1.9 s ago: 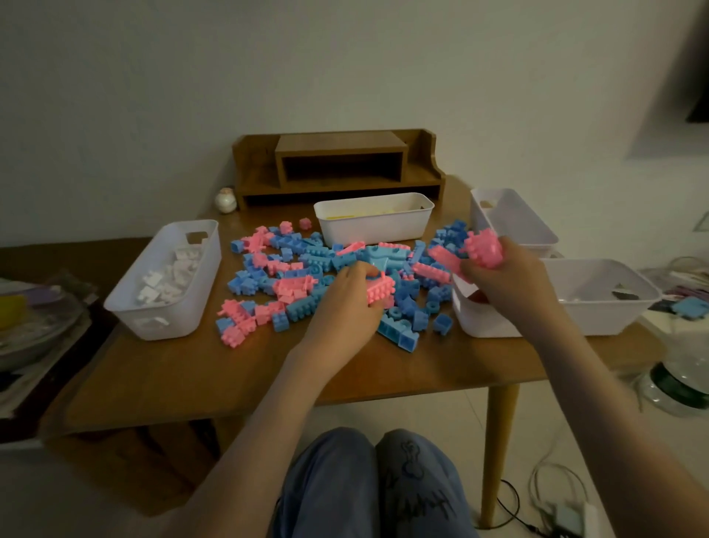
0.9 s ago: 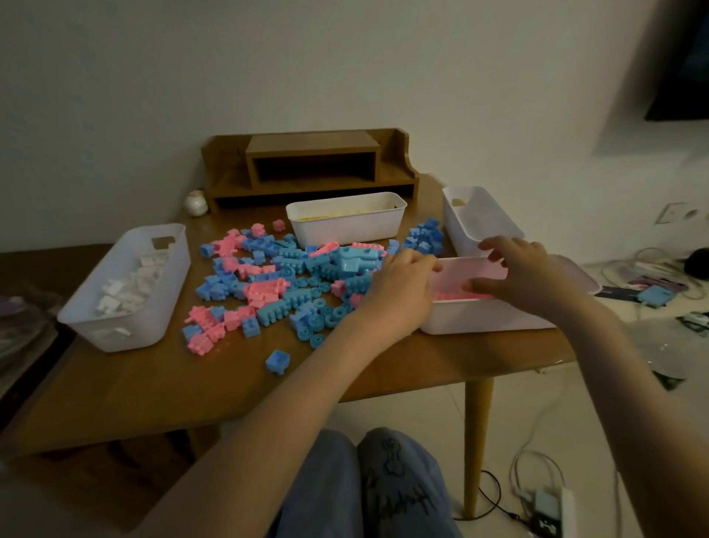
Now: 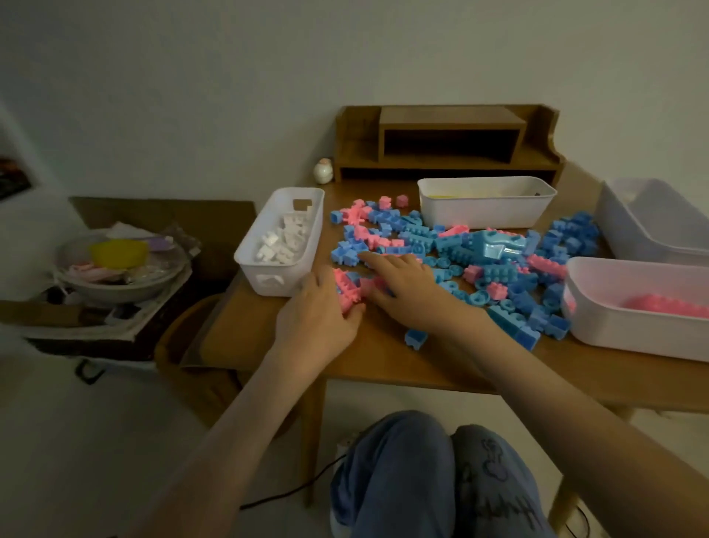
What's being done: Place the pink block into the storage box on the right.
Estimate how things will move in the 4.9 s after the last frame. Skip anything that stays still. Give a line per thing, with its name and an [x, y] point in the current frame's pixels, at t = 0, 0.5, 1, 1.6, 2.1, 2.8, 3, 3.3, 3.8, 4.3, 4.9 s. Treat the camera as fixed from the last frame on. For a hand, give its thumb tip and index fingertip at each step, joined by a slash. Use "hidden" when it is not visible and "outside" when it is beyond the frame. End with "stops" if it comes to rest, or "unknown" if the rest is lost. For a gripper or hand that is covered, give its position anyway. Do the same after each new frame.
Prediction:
handful of pink blocks: [348, 289] [358, 288] [367, 290] [404, 265] [619, 230] [646, 299] hidden hidden hidden hidden hidden
left hand: [363, 293]/[331, 257] [349, 282]/[346, 262] [363, 295]/[355, 262] [387, 252]/[388, 246] [587, 205]/[594, 225] [619, 244]/[630, 223] [464, 246]/[495, 224] [391, 278]/[409, 259] [417, 268]/[414, 243] [382, 254]/[371, 236] [399, 253]/[393, 249]
right hand: [364, 281]/[358, 248] [377, 273]/[370, 267] [370, 282]/[373, 274] [422, 223]/[422, 230] [627, 175]/[622, 190] [663, 246]/[648, 238] [539, 250]/[526, 226] [476, 280]/[460, 269] [462, 263]/[442, 253] [400, 261]/[389, 244] [398, 238]/[388, 228]

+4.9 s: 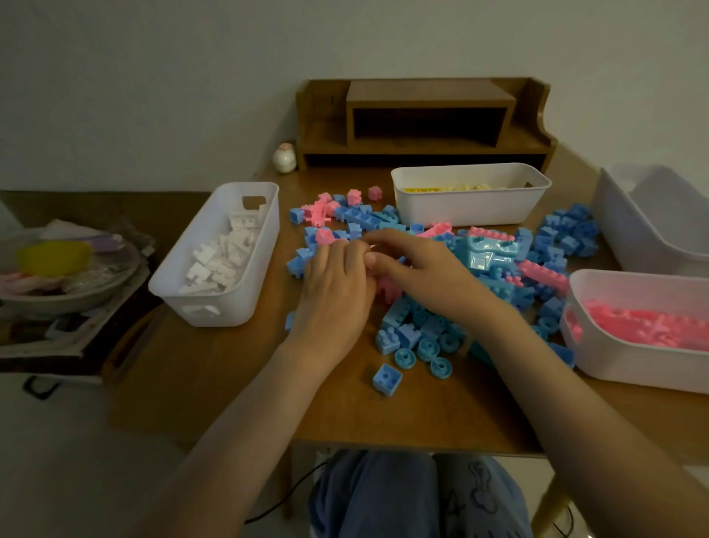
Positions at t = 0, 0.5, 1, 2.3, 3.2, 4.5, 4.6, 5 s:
handful of pink blocks: [388, 287] [397, 281] [395, 279] [473, 222] outside hidden hidden hidden
large light blue block: [490, 255] [490, 255] [490, 255] hidden hidden [419, 240] [406, 238] [383, 245]
left hand: [366, 268]/[360, 261] [380, 288]/[372, 265] [380, 282]/[372, 261] [451, 309]/[444, 289] [652, 251]/[619, 243] [421, 250]/[419, 208] [407, 259]/[405, 206] [478, 288]/[469, 267]
right hand: [364, 251]/[353, 237] [411, 228]/[399, 229] [389, 280]/[379, 257] [442, 230]/[449, 219] [649, 307]/[650, 275] [534, 278]/[516, 261] [537, 282]/[517, 264] [525, 282]/[527, 255]

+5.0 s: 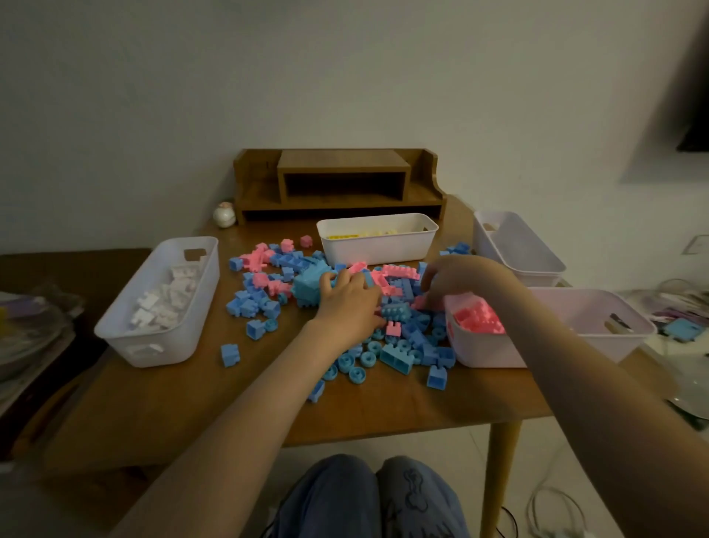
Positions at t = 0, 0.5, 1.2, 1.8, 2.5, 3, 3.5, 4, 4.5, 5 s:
bunch of small pink blocks: [421, 301] [406, 288] [413, 272] [520, 265] [544, 307] hidden hidden hidden hidden hidden
small pink block: [393, 329] [393, 329] [405, 304] [417, 279] hidden hidden hidden hidden hidden hidden
bunch of studded pink blocks: hidden hidden hidden hidden [401, 281] [385, 282] [370, 283] [368, 275] [361, 281] [382, 271]
left hand: [385, 310]/[379, 294] [367, 298]/[361, 282] [400, 315]/[380, 321] [423, 273]/[415, 284] [547, 319]/[544, 284] [422, 277]/[435, 268] [363, 289]/[363, 283] [358, 285]/[349, 266] [346, 283]/[337, 259] [381, 302]/[370, 280]
right hand: [419, 302]/[422, 282] [407, 301]/[405, 281] [416, 281]/[419, 282] [502, 275]/[496, 270] [540, 306]/[530, 292] [465, 281]/[461, 275] [375, 275]/[379, 251] [378, 284]/[396, 274] [376, 288]/[363, 282] [379, 269]/[390, 257]

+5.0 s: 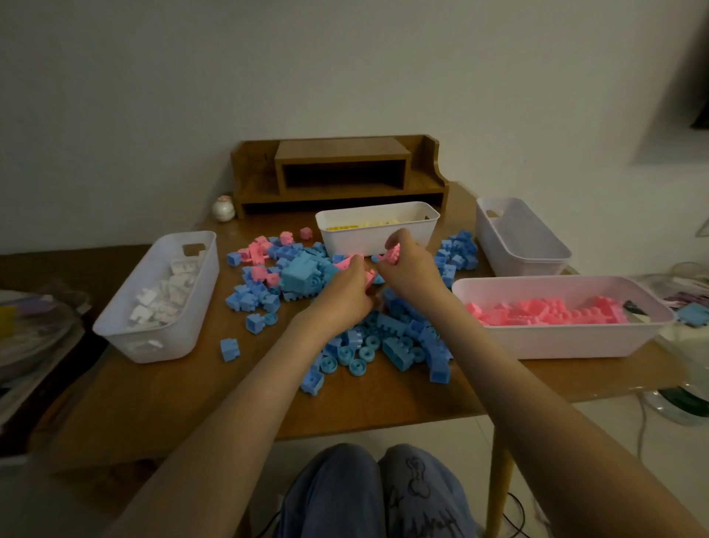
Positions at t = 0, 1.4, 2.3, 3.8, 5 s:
handful of small pink blocks: [265, 275] [265, 275] hidden [294, 281] [322, 247]
left hand: [380, 293]/[369, 271] [461, 261]/[466, 254] [274, 278]/[279, 248] [282, 265]/[277, 260] [306, 235]/[310, 233]
right hand: [378, 260]/[389, 248] [491, 259]/[468, 245] [355, 268]/[348, 258] [325, 249]/[314, 218] [320, 218]/[313, 231]

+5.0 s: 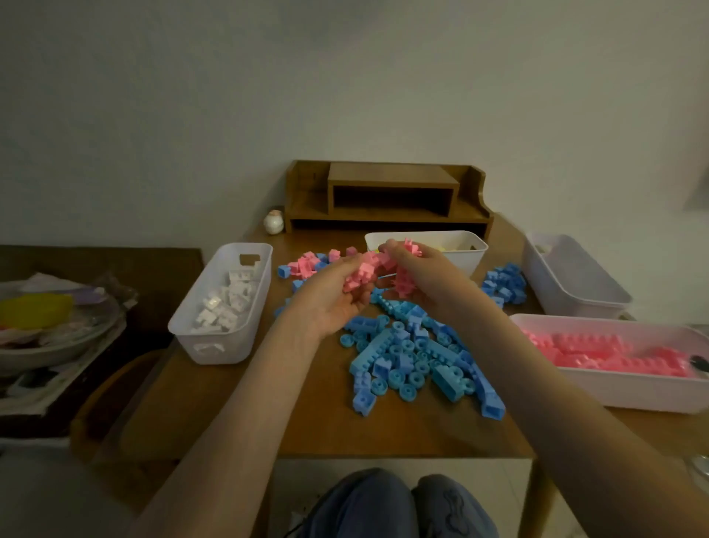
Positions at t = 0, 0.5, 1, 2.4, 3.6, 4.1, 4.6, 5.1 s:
handful of small pink blocks: [381, 270] [533, 278] [630, 333] hidden hidden hidden hidden hidden
cluster of pink blocks: [305, 265] [305, 265] [305, 265] hidden [326, 296] [308, 305] [308, 307] hidden
few small pink cube blocks: [344, 254] [344, 254] [344, 254] hidden hidden hidden [330, 294] [332, 291]
left hand: [367, 258]/[369, 255] [462, 273]/[469, 278] [591, 341]/[592, 326] [316, 264]/[309, 242] [328, 280]/[330, 277] [306, 262]/[305, 258] [302, 269]/[302, 259] [321, 300]/[301, 293]
right hand: [384, 242]/[375, 254] [495, 291]/[494, 288] [599, 337]/[600, 321] [329, 251]/[325, 237] [350, 289]/[339, 271] [362, 297]/[343, 295] [326, 289]/[332, 278] [328, 293]/[333, 292]

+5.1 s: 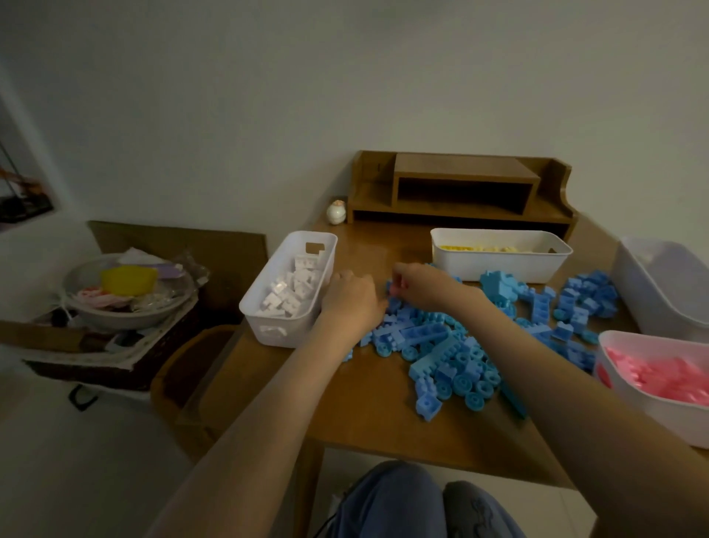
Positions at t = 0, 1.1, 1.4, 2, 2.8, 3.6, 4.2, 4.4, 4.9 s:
white storage box with pink blocks: [661, 384] [661, 384] [661, 384] [661, 384] [701, 393] [528, 237] [374, 231] [369, 241] [359, 245]
white storage box with yellow blocks: [500, 255] [500, 255] [500, 255] [500, 255] [500, 255] [500, 252] [501, 250] [498, 246] [480, 237]
cluster of pink blocks: hidden [347, 264] [407, 268] [701, 342] hidden hidden hidden hidden hidden
few small pink cube blocks: [394, 286] [362, 289] [442, 248] outside hidden hidden hidden hidden hidden
left hand: [384, 294]/[364, 285] [336, 262]/[333, 266] [403, 260]/[397, 267] [688, 336]/[660, 336] outside/[695, 374] [546, 229]/[529, 219] [388, 219]/[377, 212] [382, 237]/[373, 228] [381, 246]/[375, 242]
right hand: [390, 287]/[395, 287] [369, 295]/[358, 273] [437, 250]/[436, 239] outside outside [641, 199]/[631, 172] [457, 249]/[450, 237] [454, 256]/[456, 250] [466, 253]/[470, 259]

